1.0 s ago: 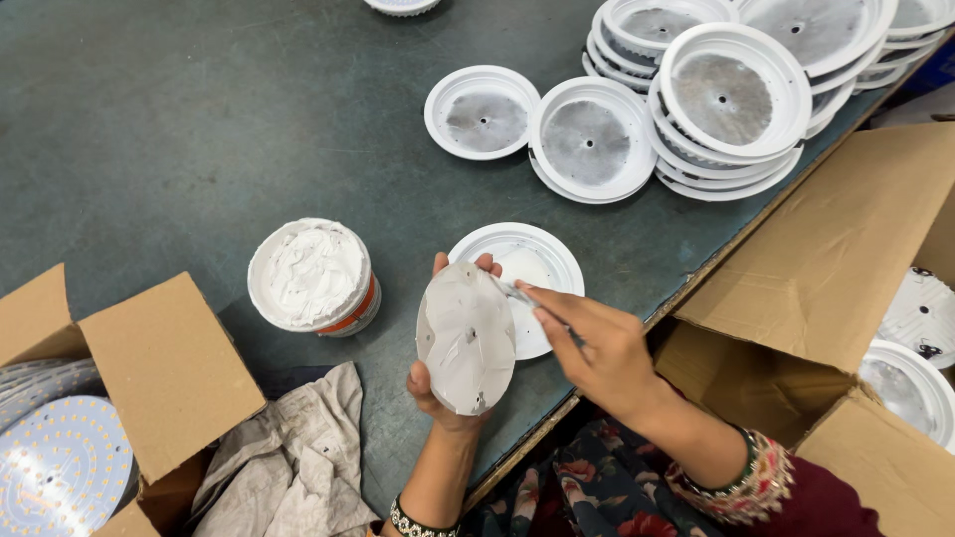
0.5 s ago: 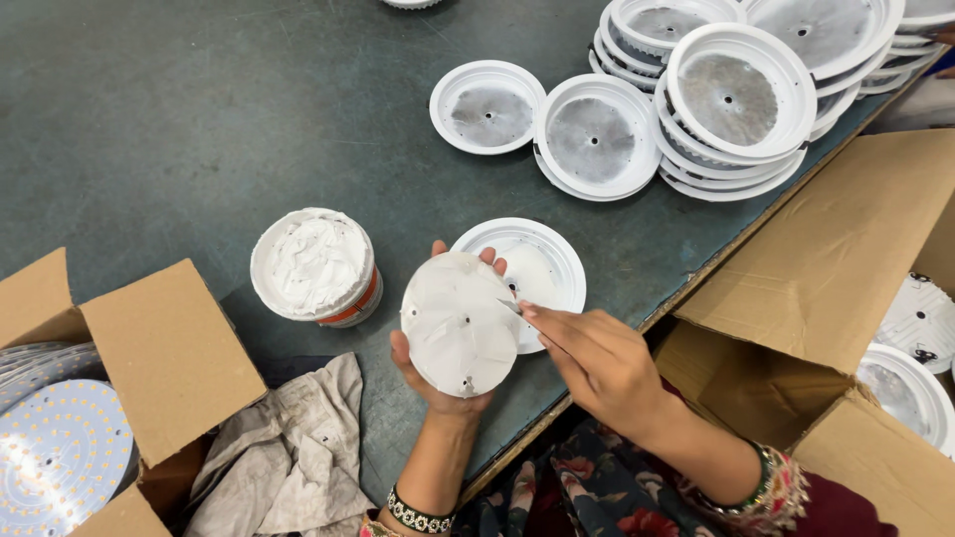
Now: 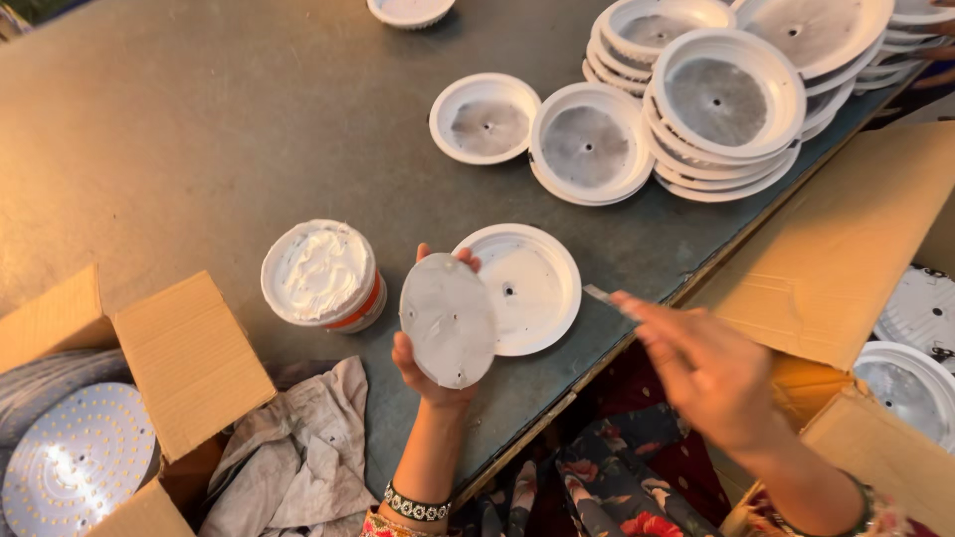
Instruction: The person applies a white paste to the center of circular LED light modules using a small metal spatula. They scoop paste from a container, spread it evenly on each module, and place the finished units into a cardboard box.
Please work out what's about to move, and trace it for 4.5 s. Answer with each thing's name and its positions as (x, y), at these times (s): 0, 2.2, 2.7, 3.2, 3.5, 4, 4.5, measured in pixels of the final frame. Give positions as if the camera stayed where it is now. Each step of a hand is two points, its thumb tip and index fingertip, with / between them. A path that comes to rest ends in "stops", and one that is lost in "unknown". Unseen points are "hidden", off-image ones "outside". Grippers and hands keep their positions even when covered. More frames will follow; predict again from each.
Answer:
small metal spatula: (606, 298) hidden hidden hidden hidden (792, 271) (790, 264)
round LED board: (449, 321) (496, 287) stops
stained grey-white rag: (295, 459) (295, 459) (283, 487) (285, 480) (273, 487) (308, 449) (298, 461)
left hand: (396, 336)/(424, 244) outside/(277, 490) (356, 503)/(334, 479) (378, 484)/(368, 475) (357, 508)/(351, 453) (316, 473)/(315, 441) (479, 404)/(465, 360)

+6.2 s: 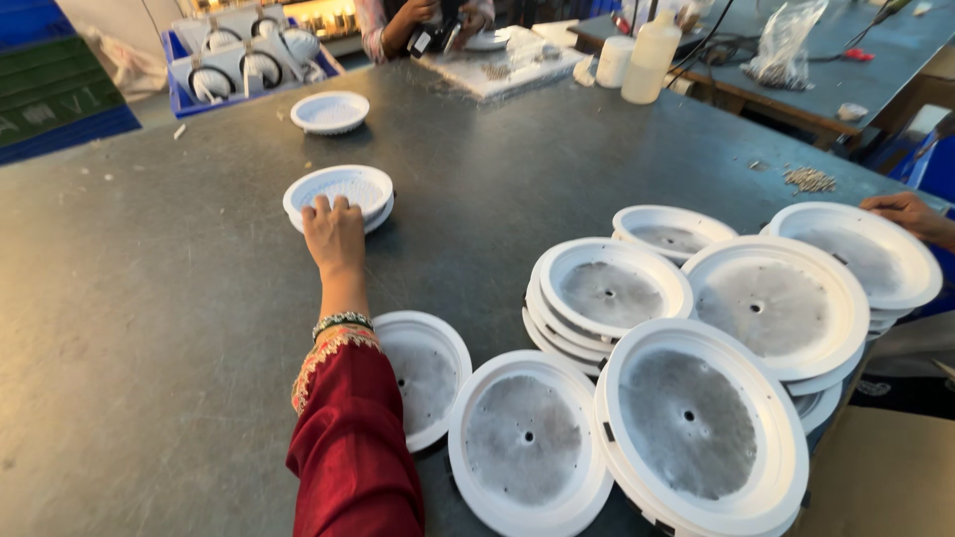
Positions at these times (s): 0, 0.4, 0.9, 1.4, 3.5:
round LED board: (339, 195) (305, 207) stops
white round lamp housing: (339, 195) (307, 211) stops
white round lamp housing: (406, 379) (406, 379) (392, 352) outside outside
left hand: (349, 218)/(351, 220) (355, 192)/(364, 177) (415, 416)/(404, 382) outside outside
right hand: (788, 181)/(760, 188) (878, 202)/(853, 196) outside outside outside

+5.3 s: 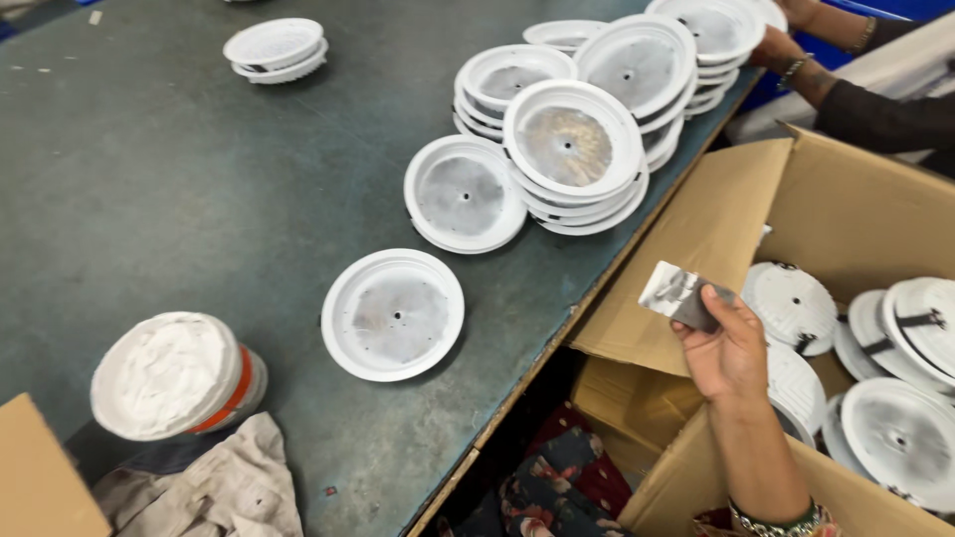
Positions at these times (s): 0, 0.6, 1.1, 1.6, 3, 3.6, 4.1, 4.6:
small metal spatula: (683, 297) (711, 293) (731, 291) (723, 283) hidden (241, 270) (281, 303) (227, 278)
white round lamp housing: (392, 315) (392, 315) (392, 315) (392, 315) (433, 377) stops
stained grey-white rag: (209, 492) outside outside outside stops

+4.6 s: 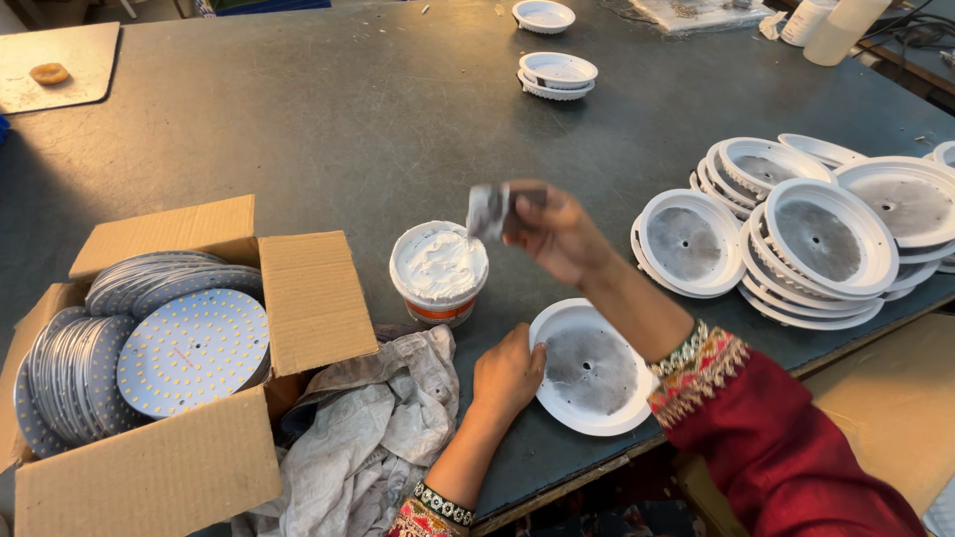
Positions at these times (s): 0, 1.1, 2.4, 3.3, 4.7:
small metal spatula: (501, 209) (572, 339) (592, 336) (562, 373) (567, 367)
left hand: (545, 346)/(528, 345) (533, 332)/(543, 333) (539, 329)/(544, 323) (536, 329)/(544, 320) (527, 327)/(538, 321)
right hand: (524, 205)/(505, 196) (597, 345)/(579, 337) (618, 351)/(595, 343) (585, 397)/(561, 374) (603, 382)/(569, 372)

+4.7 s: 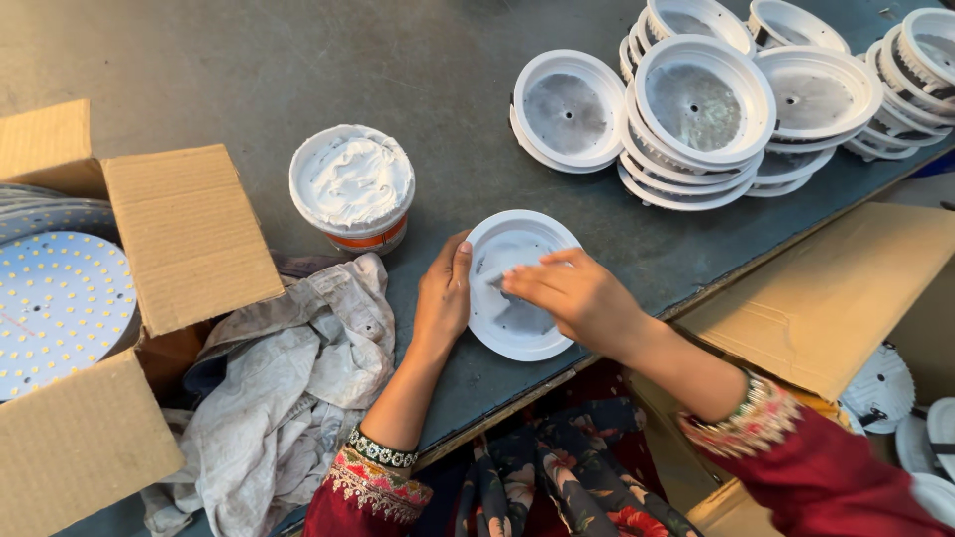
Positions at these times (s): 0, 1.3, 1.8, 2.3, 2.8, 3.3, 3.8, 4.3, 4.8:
small metal spatula: (507, 285) (519, 316) (561, 250) (552, 272) (533, 252) (523, 196) (430, 167) (335, 136) (433, 107)
left hand: (464, 243)/(477, 235) (461, 243)/(474, 237) (485, 252)/(472, 252) (481, 252)/(480, 239) (484, 259)/(482, 247) (473, 256)/(469, 248) (477, 252)/(474, 245) stops
right hand: (546, 299)/(510, 291) (551, 329)/(521, 315) (582, 260)/(571, 241) (562, 297)/(541, 274) (559, 276)/(538, 261) (559, 222)/(543, 200) (343, 141)/(317, 150) (365, 119)/(343, 109) (453, 103)/(440, 94)

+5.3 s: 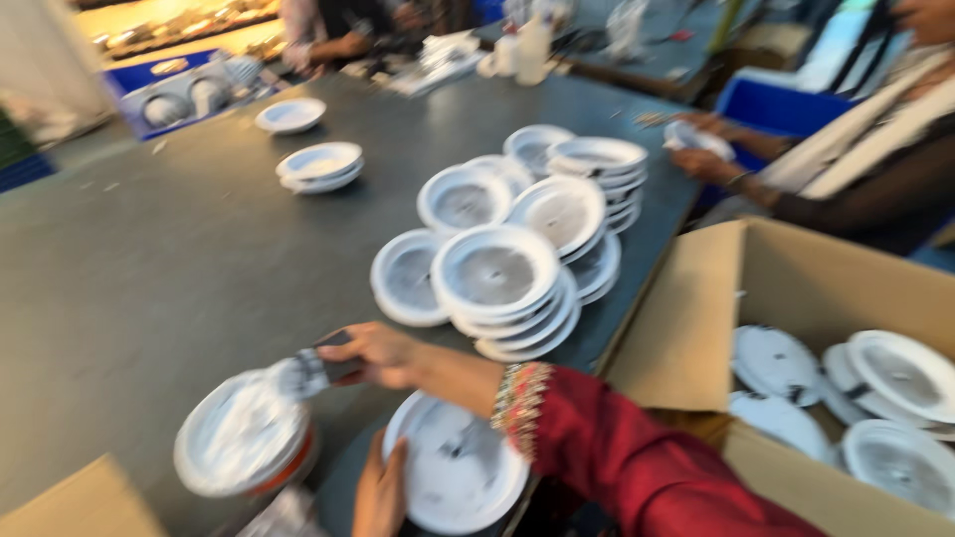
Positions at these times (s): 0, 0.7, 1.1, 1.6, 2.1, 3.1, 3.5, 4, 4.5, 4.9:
small metal spatula: (316, 367) (449, 412) (430, 426) (464, 472) (459, 473) (475, 385) (483, 391) (477, 407) (433, 482) (399, 493)
white round lamp housing: (455, 455) (435, 453) (434, 454) (433, 454) (434, 451) (421, 472) stops
round LED board: outside outside outside outside outside outside outside outside (384, 472) (368, 474)
left hand: (401, 438)/(396, 424) (378, 438)/(387, 422) (376, 439)/(386, 425) (375, 441)/(380, 424) (374, 440)/(381, 424) outside outside outside (342, 536)/(344, 403) outside/(338, 411)
right hand: (321, 346)/(316, 344) (464, 401)/(450, 395) (460, 421)/(435, 423) (493, 459)/(463, 459) (491, 460)/(460, 465) (490, 373)/(486, 363) (497, 382)/(489, 375) (495, 393)/(483, 387) (482, 461)/(456, 456) (440, 497)/(408, 502)

